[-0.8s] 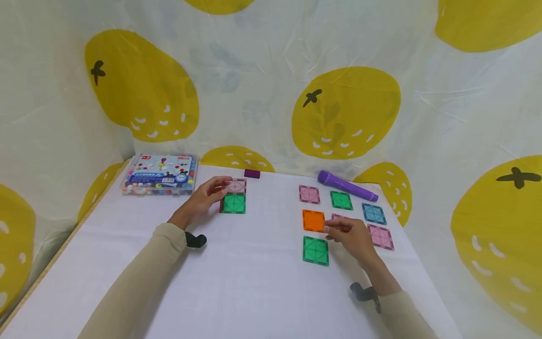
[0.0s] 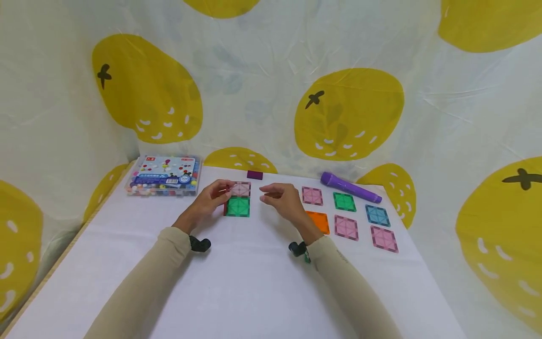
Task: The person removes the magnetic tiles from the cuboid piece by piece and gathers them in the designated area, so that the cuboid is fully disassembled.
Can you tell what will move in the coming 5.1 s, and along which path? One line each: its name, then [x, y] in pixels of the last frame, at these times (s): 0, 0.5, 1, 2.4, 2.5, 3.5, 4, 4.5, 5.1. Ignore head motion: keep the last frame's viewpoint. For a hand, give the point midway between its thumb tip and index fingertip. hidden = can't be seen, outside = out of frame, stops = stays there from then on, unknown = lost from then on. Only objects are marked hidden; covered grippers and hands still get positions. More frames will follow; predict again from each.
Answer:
pink square magnetic tile: [240, 189] [240, 190] [246, 189] [284, 200] [295, 206] [357, 251] stops
left hand: [237, 189] [238, 189] [237, 190] [238, 189] [239, 188] [238, 187] [238, 189] [232, 188] [225, 201]
right hand: [265, 194] [251, 184] [260, 181] [303, 194] [314, 199] [371, 242] [365, 239] [312, 219] [263, 207]

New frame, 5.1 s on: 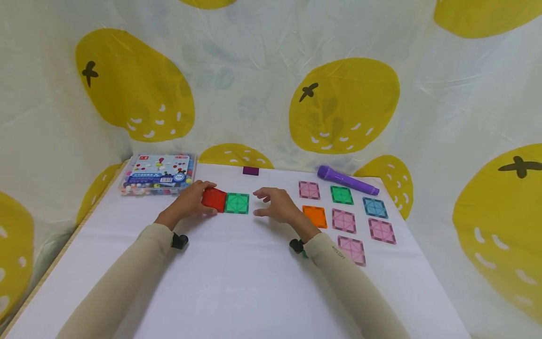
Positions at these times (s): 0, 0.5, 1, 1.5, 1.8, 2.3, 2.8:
green square magnetic tile: [237, 203] [238, 203] [241, 205] [281, 211] [318, 221] [369, 239] [385, 255]
red square magnetic tile: [214, 200] [216, 203] [219, 205] [234, 209] [246, 216] [257, 222] [267, 231]
left hand: [221, 198] [221, 205] [226, 207] [241, 212] [253, 220] [265, 225] [274, 232]
right hand: [259, 204] [244, 204] [248, 206] [286, 214] [324, 225] [376, 243] [392, 259]

